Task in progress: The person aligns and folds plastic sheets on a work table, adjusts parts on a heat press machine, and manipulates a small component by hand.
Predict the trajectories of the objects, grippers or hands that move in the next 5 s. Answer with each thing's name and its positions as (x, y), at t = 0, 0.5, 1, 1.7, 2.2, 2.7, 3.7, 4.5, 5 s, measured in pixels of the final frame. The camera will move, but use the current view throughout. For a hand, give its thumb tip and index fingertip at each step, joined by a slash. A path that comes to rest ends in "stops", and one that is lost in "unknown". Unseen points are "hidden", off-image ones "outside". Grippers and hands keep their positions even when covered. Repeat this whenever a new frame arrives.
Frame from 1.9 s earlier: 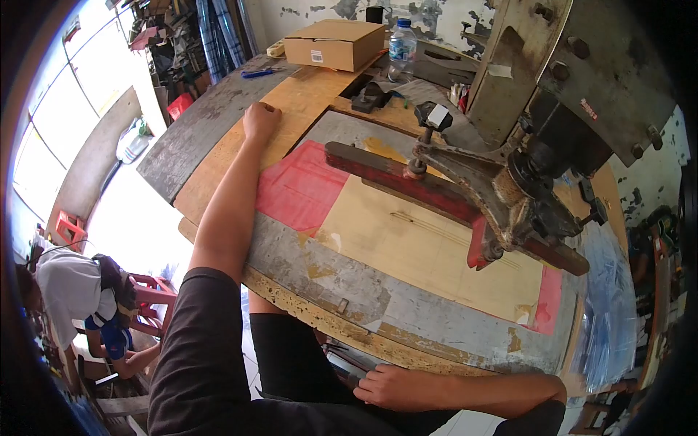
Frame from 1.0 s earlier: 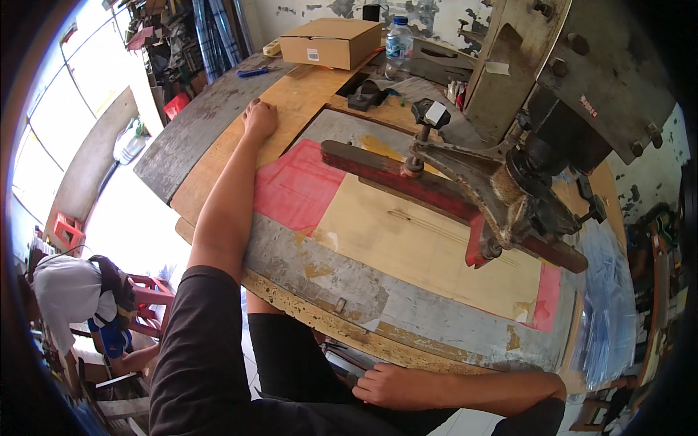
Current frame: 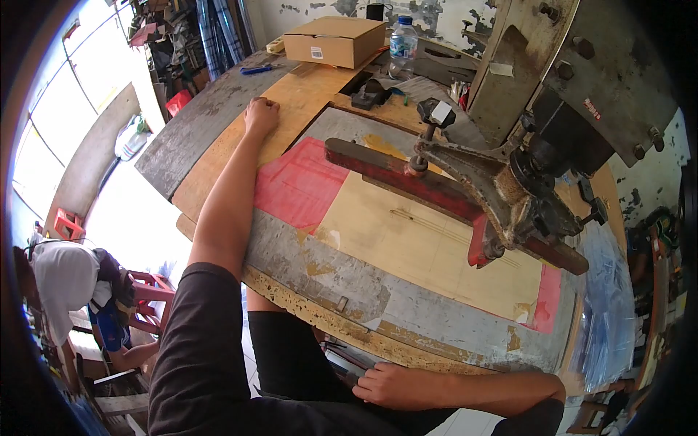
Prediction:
small scrap of tape: hidden hidden hidden hidden hidden hidden hidden (263, 98) (288, 88)
left hand: (276, 105)/(272, 106) (276, 105)/(275, 105) (277, 106)/(275, 106) (275, 106)/(273, 107) (271, 107)/(275, 106) (275, 108)/(273, 104) (274, 100)/(272, 100) (271, 98)/(269, 99) (267, 93)/(270, 96)

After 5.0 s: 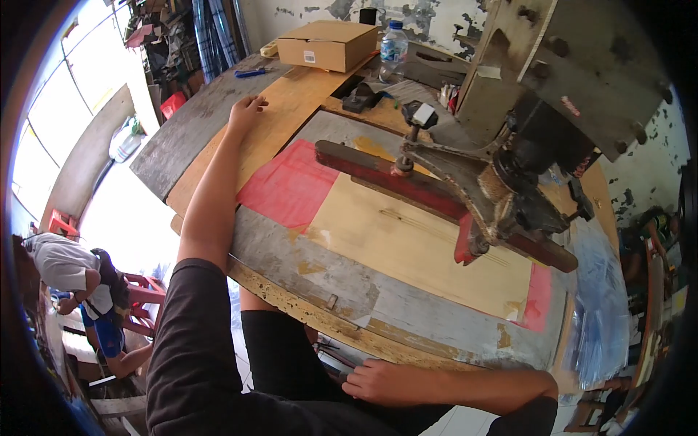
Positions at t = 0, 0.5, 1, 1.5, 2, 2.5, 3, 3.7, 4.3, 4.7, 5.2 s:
small scrap of tape: (280, 92) (340, 73) (629, 95) (572, 100) (569, 84) (570, 84) (567, 100) (568, 105) (574, 132) hidden hidden
left hand: (260, 96)/(263, 99) (266, 87)/(266, 87) (599, 80)/(627, 87) (547, 78)/(565, 82) (548, 84)/(558, 86) (549, 85)/(557, 82) (545, 100)/(555, 100) (550, 99)/(562, 103) (558, 132)/(563, 134) (561, 179)/(573, 149) (585, 141)/(576, 120)
right hand: (361, 394)/(357, 390) (361, 395)/(358, 388) (364, 396)/(361, 389) (359, 398)/(359, 389) (359, 398)/(358, 390) (359, 398)/(359, 391) (359, 399)/(360, 391) (359, 397)/(357, 389) (353, 393)/(348, 384) (335, 399)/(330, 388) (348, 424)/(351, 412)

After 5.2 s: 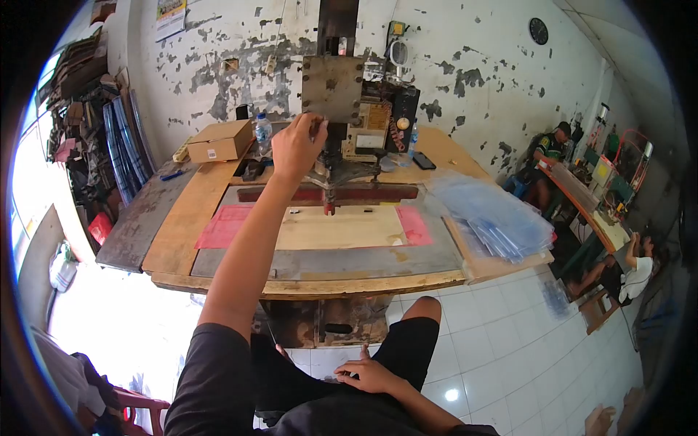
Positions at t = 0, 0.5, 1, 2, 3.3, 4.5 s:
small scrap of tape: hidden hidden (329, 284) (335, 263) stops
left hand: (324, 124)/(318, 121) (337, 202)/(334, 199) (326, 287)/(327, 288) (330, 268)/(331, 265) stops
right hand: (339, 379)/(337, 372) (345, 358)/(342, 348) (337, 291)/(334, 280) (339, 265)/(339, 258) stops

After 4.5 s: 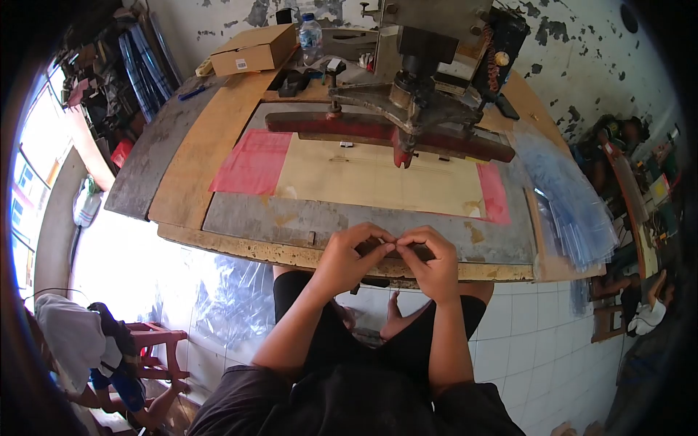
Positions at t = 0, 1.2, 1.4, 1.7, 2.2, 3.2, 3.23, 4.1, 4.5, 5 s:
left hand: (390, 247)/(388, 239) (386, 245)/(387, 228) (387, 245)/(386, 229) (386, 247)/(387, 238) (385, 253)/(383, 249) (386, 246)/(381, 234) (387, 246)/(381, 234) (386, 248)/(382, 235) (381, 244)/(386, 238) (281, 312)/(274, 308)
right hand: (400, 248)/(402, 242) (399, 246)/(399, 237) (398, 245)/(400, 238) (397, 247)/(402, 242) (396, 252)/(404, 243) (395, 248)/(400, 241) (395, 248)/(400, 241) (393, 252)/(400, 246) (392, 251)/(398, 243) (498, 243)/(506, 235)

